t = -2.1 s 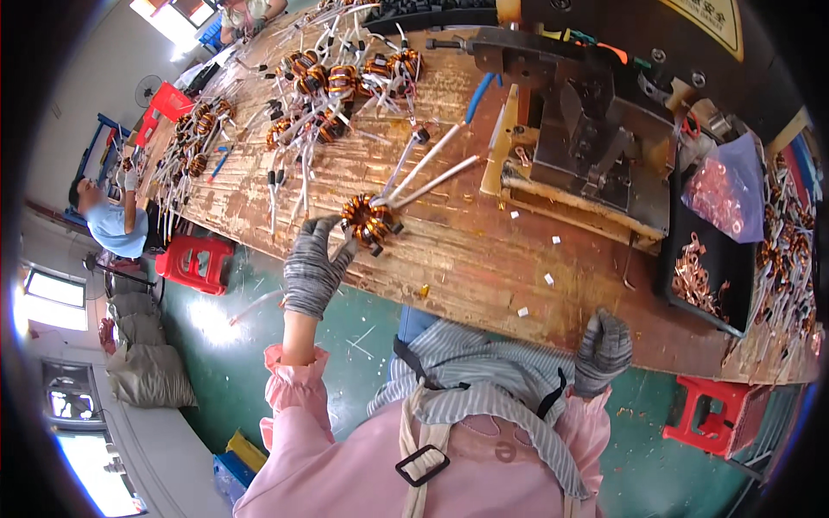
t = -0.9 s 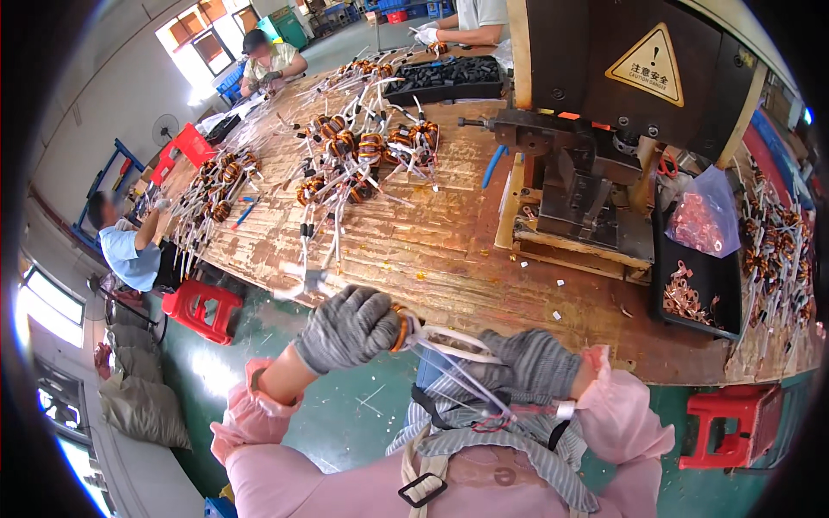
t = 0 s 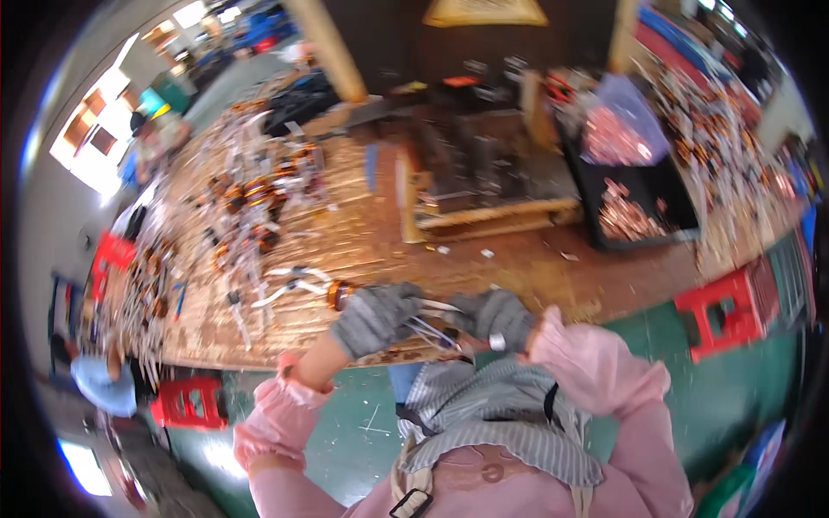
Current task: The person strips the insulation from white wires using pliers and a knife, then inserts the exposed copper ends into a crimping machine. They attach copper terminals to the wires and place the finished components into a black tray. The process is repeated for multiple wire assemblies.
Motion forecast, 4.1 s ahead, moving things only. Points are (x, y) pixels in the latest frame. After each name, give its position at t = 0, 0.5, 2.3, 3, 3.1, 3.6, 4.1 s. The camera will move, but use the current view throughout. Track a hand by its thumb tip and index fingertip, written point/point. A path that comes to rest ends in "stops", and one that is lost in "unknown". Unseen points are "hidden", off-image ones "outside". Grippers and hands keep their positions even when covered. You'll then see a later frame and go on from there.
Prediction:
copper ring terminal: hidden hidden (529, 283) (501, 283) (500, 283) (491, 284) (492, 286)
left hand: (415, 328)/(420, 301) (413, 312)/(409, 300) (405, 308)/(415, 292) (390, 306)/(403, 282) (394, 312)/(402, 284) (396, 304)/(409, 272) (398, 301)/(410, 277)
right hand: (452, 324)/(452, 309) (474, 321)/(489, 315) (543, 280)/(544, 272) (518, 282)/(516, 272) (515, 282)/(513, 272) (509, 283)/(504, 276) (509, 283)/(504, 280)

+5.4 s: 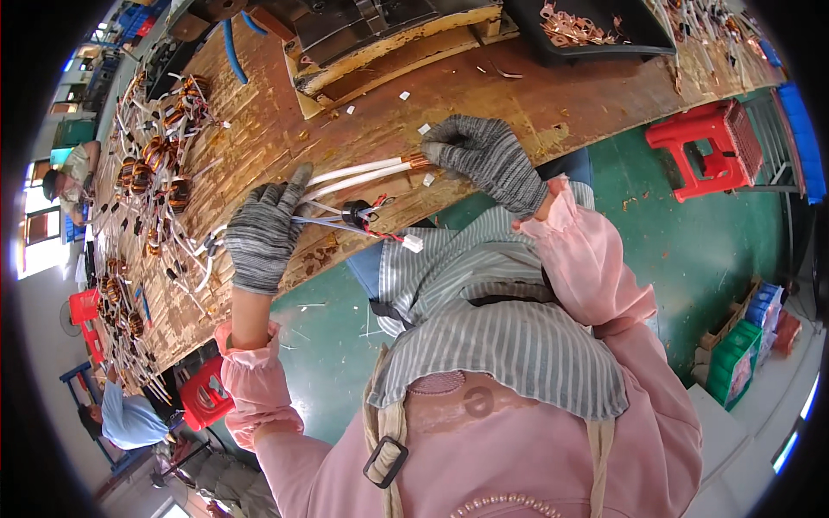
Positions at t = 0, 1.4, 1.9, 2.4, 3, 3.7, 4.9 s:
copper coil assembly with white leads: (256, 225) (190, 122) (192, 109) (189, 121) (187, 131) (179, 198) (269, 214)
copper ring terminal: (420, 161) (368, 14) (363, 4) (356, 16) (359, 14) (394, 77) hidden
left hand: (302, 211)/(303, 168) (223, 126)/(234, 68) (224, 116)/(228, 64) (226, 112)/(230, 65) (226, 117)/(229, 73) (213, 174)/(215, 122) (423, 218)/(436, 160)
right hand: (430, 155)/(429, 149) (395, 1)/outside outside outside outside (482, 46)/(470, 38) (458, 242)/(445, 200)

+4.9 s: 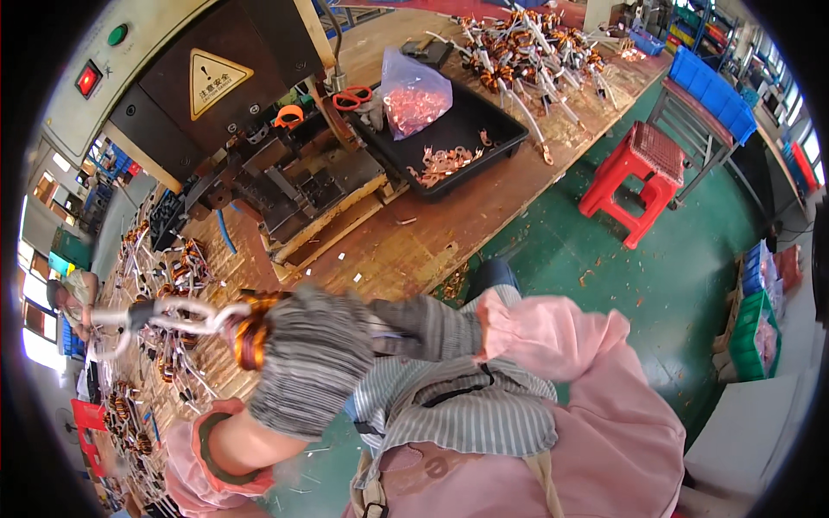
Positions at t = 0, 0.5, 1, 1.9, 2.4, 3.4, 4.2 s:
copper coil assembly with white leads: (259, 330) (610, 163) (557, 43) hidden hidden hidden hidden
copper coil assembly with white leads: hidden hidden hidden (193, 252) (226, 275) (238, 290) (240, 304)
copper coil assembly with white leads: hidden hidden hidden hidden (205, 298) (205, 297) (210, 316)
left hand: (344, 326)/(343, 291) (378, 333)/(383, 318) (324, 333)/(324, 318) (190, 263)/(180, 264) (226, 329)/(227, 326) (248, 311)/(226, 284) (237, 335)/(229, 315)
right hand: (380, 343)/(370, 319) (593, 216)/(584, 216) (572, 48)/(580, 46) (538, 180)/(530, 178) (513, 186)/(506, 190) (473, 238)/(469, 242) (256, 344)/(253, 341)

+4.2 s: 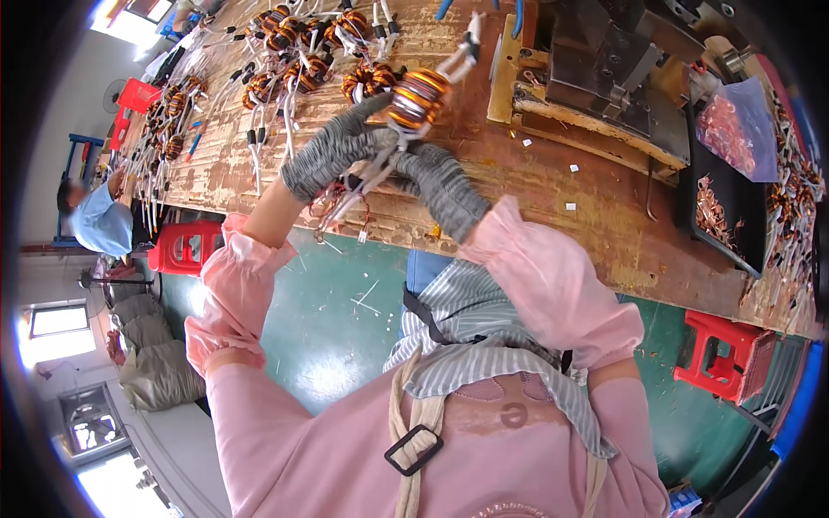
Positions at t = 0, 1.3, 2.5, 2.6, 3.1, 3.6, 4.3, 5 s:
copper coil assembly with white leads: (417, 98) (463, 206) (409, 157) (411, 157) (402, 153) (387, 143) (395, 134) (393, 132)
copper coil assembly with white leads: (369, 83) (353, 92) stops
left hand: (391, 133)/(392, 97) (419, 99)/(439, 95) (469, 200)/(487, 178) (467, 198)/(482, 176) (445, 179)/(460, 156) (451, 180)/(471, 153) (441, 166)/(470, 136) (438, 160)/(468, 135)
right hand: (398, 154)/(393, 144) (522, 270)/(499, 255) (520, 214)/(524, 202) (525, 221)/(530, 214) (717, 219)/(711, 223) (737, 162)/(736, 165) (598, 190)/(594, 171) (585, 210)/(583, 187)

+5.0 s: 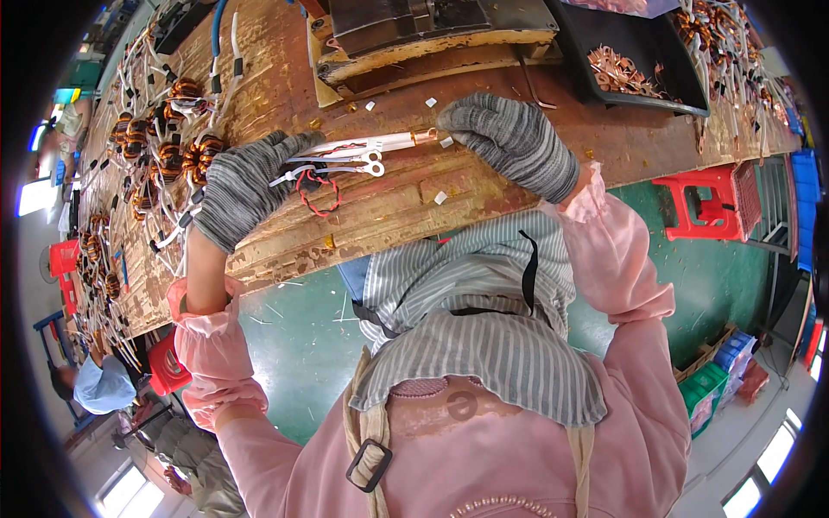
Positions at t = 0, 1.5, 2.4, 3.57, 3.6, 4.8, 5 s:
copper coil assembly with white leads: (237, 183) (238, 211) (263, 177) (262, 180) (262, 180) (202, 169) (177, 149)
copper ring terminal: (427, 135) (438, 167) (447, 129) (439, 101) (438, 97) (435, 50) (431, 21)
left hand: (291, 179)/(307, 138) (259, 220)/(228, 176) (292, 186)/(287, 131) (310, 173)/(342, 151) (312, 174)/(342, 152) (196, 182)/(185, 147) (181, 173)/(164, 125)
right hand: (459, 140)/(441, 118) (468, 166)/(453, 157) (475, 121)/(461, 113) (464, 85)/(450, 78) (463, 83)/(449, 75) (471, 41)/(456, 29) (469, 13)/(455, 2)

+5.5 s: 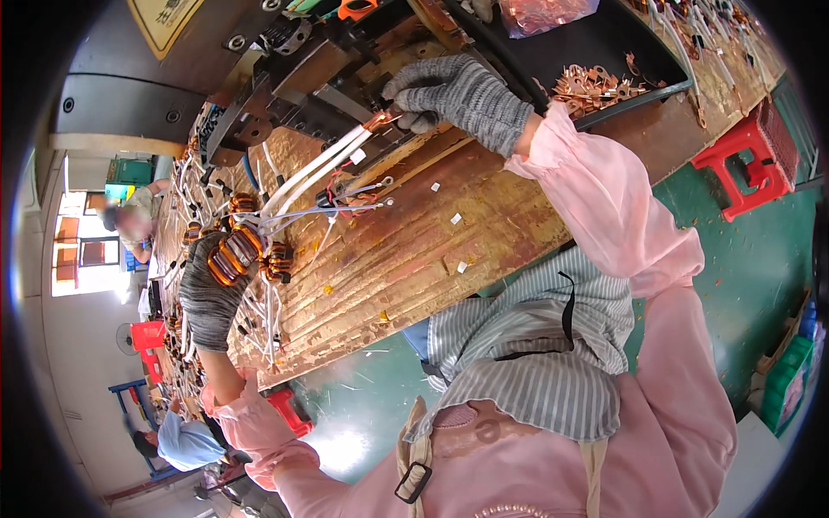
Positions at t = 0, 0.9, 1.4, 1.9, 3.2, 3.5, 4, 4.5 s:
copper coil assembly with white leads: (233, 255) (224, 240) (225, 236) (221, 238) (235, 282) (239, 324) (383, 363) (744, 179)
copper ring terminal: (381, 119) (378, 107) (378, 107) (376, 109) (422, 155) hidden hidden hidden
left hand: (251, 267)/(221, 237) (238, 257)/(215, 231) (241, 255)/(221, 227) (236, 254)/(219, 226) (252, 289)/(225, 255) (254, 312)/(235, 286) (331, 376)/(356, 382) (487, 288)/(502, 268)
right hand: (399, 96)/(387, 92) (390, 88)/(383, 87) (390, 89)/(383, 88) (389, 87)/(382, 89) (479, 116)/(471, 110) (444, 276)/(435, 242) (464, 347)/(441, 277) (725, 204)/(729, 190)

